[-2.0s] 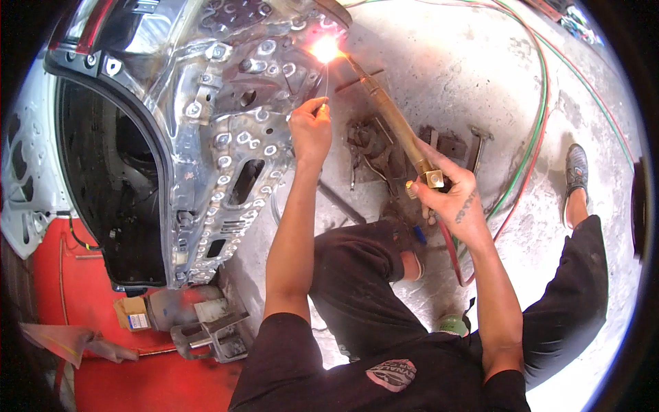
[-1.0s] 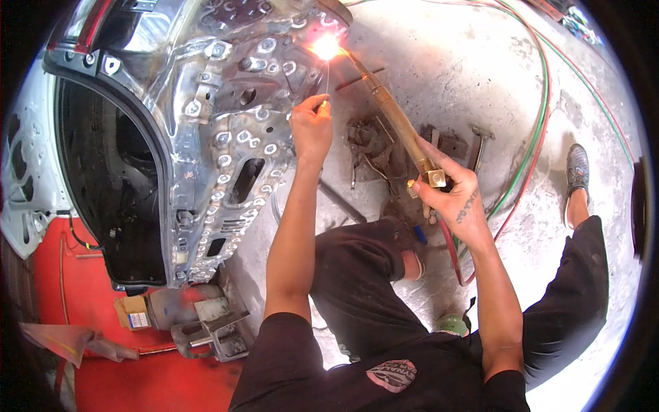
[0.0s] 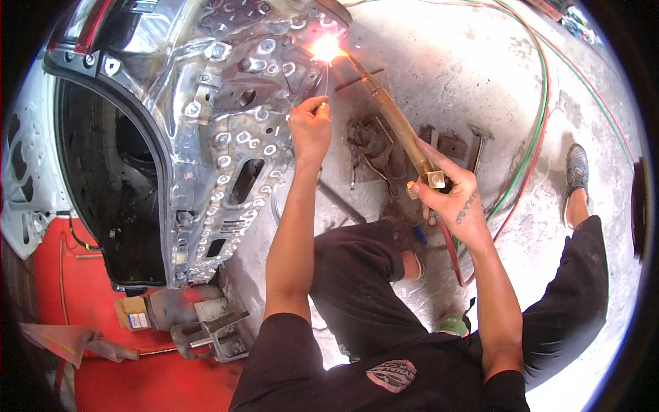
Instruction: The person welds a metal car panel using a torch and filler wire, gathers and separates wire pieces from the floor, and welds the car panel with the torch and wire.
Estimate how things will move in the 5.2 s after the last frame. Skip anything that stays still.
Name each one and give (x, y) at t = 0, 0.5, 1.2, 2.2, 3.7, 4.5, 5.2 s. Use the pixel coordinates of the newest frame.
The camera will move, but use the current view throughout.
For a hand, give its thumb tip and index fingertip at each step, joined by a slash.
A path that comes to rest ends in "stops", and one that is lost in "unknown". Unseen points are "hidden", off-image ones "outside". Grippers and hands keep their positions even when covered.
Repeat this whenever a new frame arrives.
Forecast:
brass gas welding torch: (396, 122) (396, 123) (450, 108) (569, 157) (605, 154) (605, 130) (603, 135)
straight thin filler rod: (327, 91) (327, 91) (348, 119) hidden hidden hidden hidden
wooden-handled wire brush: (431, 142) (431, 142) (431, 142) (431, 142) (300, 115) (372, 112) (339, 77)
left hand: (323, 104)/(326, 98) (323, 104)/(325, 97) (342, 123)/(345, 114) (457, 199)/(456, 189) (317, 120)/(305, 122) (387, 129)/(383, 125) (336, 83)/(352, 78)
right hand: (413, 187)/(416, 144) (413, 189)/(416, 145) (439, 176)/(459, 133) (566, 233)/(585, 186) (591, 259)/(612, 191) (594, 255)/(617, 193) (598, 231)/(620, 190)

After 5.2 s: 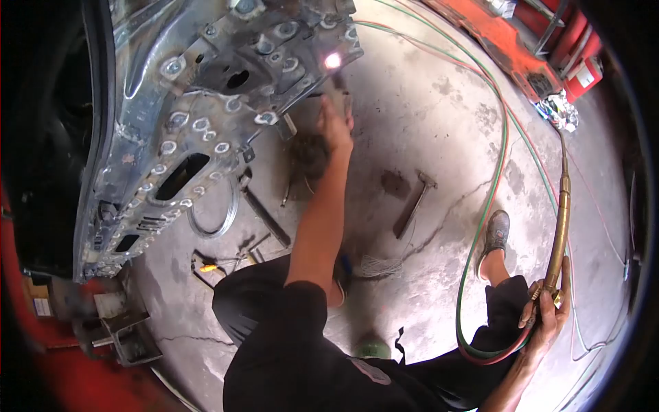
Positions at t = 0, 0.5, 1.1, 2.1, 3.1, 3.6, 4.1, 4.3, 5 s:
brass gas welding torch: (562, 221) (563, 212) (560, 208) (570, 239) (543, 258) (544, 250) (552, 254) (546, 256) (538, 268)
wooden-handled wire brush: (339, 95) (317, 108) (334, 96) (311, 111) (365, 196) stops
tangled bundle of thin wire: (375, 268) (375, 268) (375, 268) (375, 268) (375, 268) (388, 278) (385, 248) (388, 246) (373, 246)
left hand: (316, 96)/(332, 96) (301, 98)/(316, 98) (322, 103)/(340, 110) (296, 138)/(305, 111) (385, 274)/(397, 260) (386, 283)/(393, 273) (381, 241)/(394, 238) (381, 245)/(389, 244) (367, 244)/(374, 243)
right hand: (547, 287)/(563, 258) (544, 290)/(562, 257) (543, 291)/(561, 253) (544, 319)/(562, 271) (532, 295)/(547, 255) (526, 298)/(540, 259) (527, 304)/(543, 261) (522, 305)/(539, 262) (523, 301)/(538, 263)

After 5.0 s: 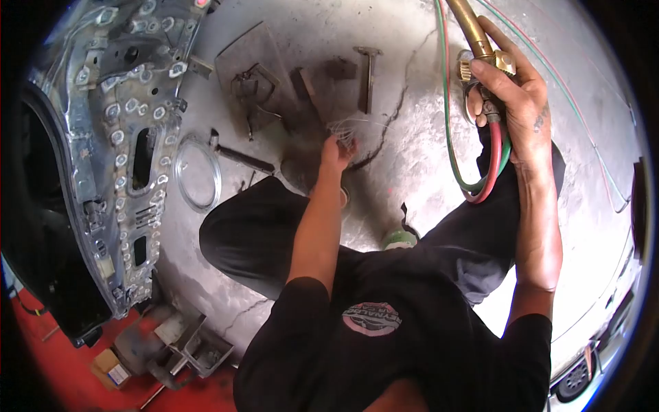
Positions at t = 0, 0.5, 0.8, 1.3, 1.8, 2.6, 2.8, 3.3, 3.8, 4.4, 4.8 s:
brass gas welding torch: (467, 23) (449, 16) (454, 14) outside (479, 18) (486, 16) (491, 23) (486, 16) (482, 14) (479, 14) (475, 13)
tangled bundle of thin wire: (345, 131) (344, 129) (338, 105) (326, 83) (361, 100) (365, 92) (348, 85) (343, 66) (311, 41) (345, 93) (341, 86)
left hand: (337, 131)/(344, 128) (329, 118)/(336, 122) (315, 100)/(321, 103) (299, 78)/(308, 77) (354, 99)/(356, 94) (368, 99)/(358, 89) (346, 79)/(344, 76) (320, 58)/(321, 56) (289, 45)/(291, 37) (326, 89)/(327, 86) (322, 80)/(322, 79)
right hand: (473, 60)/(473, 27) (461, 57)/(461, 25) (464, 54)/(463, 20) (481, 58)/(478, 20) (487, 62)/(484, 27) (498, 53)/(503, 35) (499, 56)/(503, 35) (498, 55)/(499, 32) (496, 52)/(501, 32) (492, 52)/(500, 32) (488, 51)/(497, 32)

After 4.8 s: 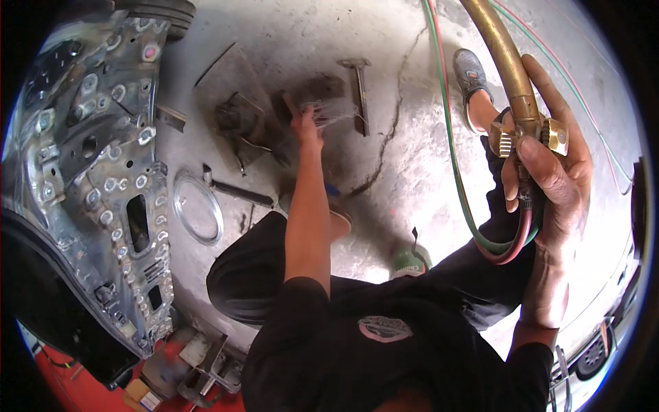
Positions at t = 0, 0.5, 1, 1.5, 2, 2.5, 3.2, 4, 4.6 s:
brass gas welding torch: (504, 54) (513, 55) (521, 70) (521, 69) (514, 69) (504, 60) (483, 39) (511, 55) (464, 70)
tangled bundle of thin wire: (329, 111) (282, 72) (328, 111) (358, 135) (361, 150) (364, 142) (362, 154) (392, 153) (358, 195)
left hand: (308, 106)/(308, 103) (286, 77)/(282, 71) (336, 130)/(327, 118) (361, 138)/(357, 119) (374, 148)/(364, 146) (370, 142)/(367, 133) (370, 148)/(370, 137) (408, 151)/(403, 133) (344, 156)/(350, 148)
right hand: (523, 140)/(525, 72) (531, 141)/(528, 73) (537, 163)/(524, 78) (532, 151)/(522, 72) (525, 152)/(516, 70) (516, 156)/(506, 70) (510, 153)/(499, 71) (525, 144)/(516, 73) (487, 169)/(480, 91)

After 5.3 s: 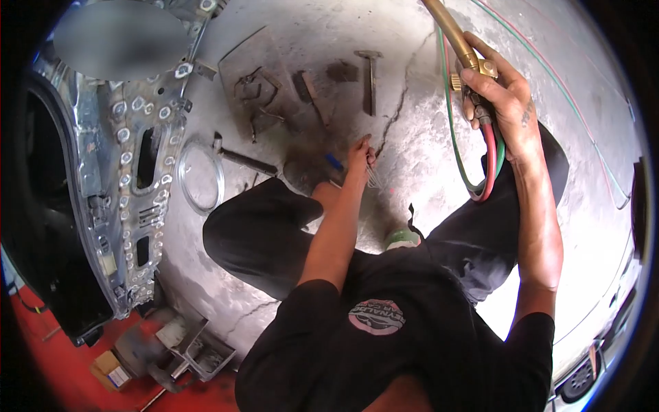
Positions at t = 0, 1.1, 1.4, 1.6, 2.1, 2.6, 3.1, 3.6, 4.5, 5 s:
brass gas welding torch: (453, 33) (466, 22) (484, 33) (499, 41) (536, 61) (522, 49) (547, 61) (541, 53) (512, 35) (497, 32)
tangled bundle of thin wire: (373, 175) (373, 155) (373, 149) (364, 140) (357, 158) (340, 162) (350, 152) (350, 152) (350, 152) (343, 159)
left hand: (366, 138)/(372, 135) (402, 135)/(403, 115) (381, 122)/(383, 113) (373, 107)/(378, 110) (387, 129)/(384, 128) (371, 135)/(370, 133) (415, 122)/(417, 120) (437, 112)/(437, 111) (350, 79)/(345, 78) (375, 145)/(370, 140)
right hand: (467, 69)/(465, 42) (483, 58)/(481, 39) (495, 57)/(490, 35) (510, 64)/(510, 40) (543, 88)/(538, 60) (537, 89)/(531, 61) (557, 81)/(557, 71) (547, 74)/(558, 74) (525, 65)/(534, 58) (512, 64)/(511, 48)

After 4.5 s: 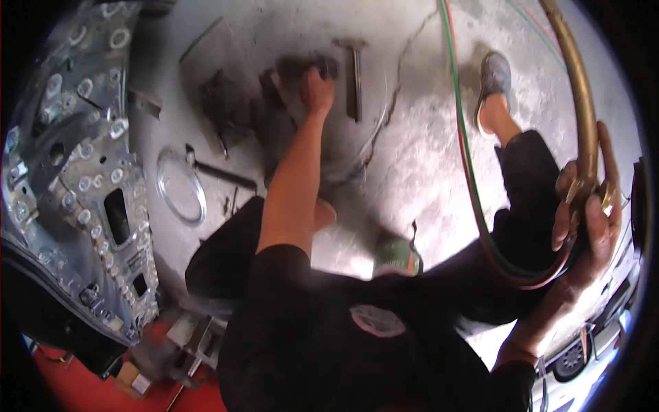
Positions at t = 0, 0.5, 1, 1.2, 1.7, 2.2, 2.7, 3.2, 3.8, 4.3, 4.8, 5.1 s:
brass gas welding torch: (582, 103) (572, 111) (541, 119) (468, 154) (400, 145) (399, 139) (393, 138) stops
tangled bundle of thin wire: (335, 173) (326, 177) (312, 184) (281, 177) (247, 197) (241, 197) (241, 194) stops
left hand: (330, 78)/(323, 77) (363, 155)/(357, 149) (361, 157)/(359, 150) (337, 158)/(339, 153) (287, 166)/(286, 166) (294, 171)/(292, 173) stops
right hand: (591, 195)/(593, 133) (578, 196)/(577, 126) (572, 214)/(552, 144) (516, 219)/(492, 156) (435, 167)/(414, 151) (430, 154)/(410, 145) (425, 152)/(406, 143) stops

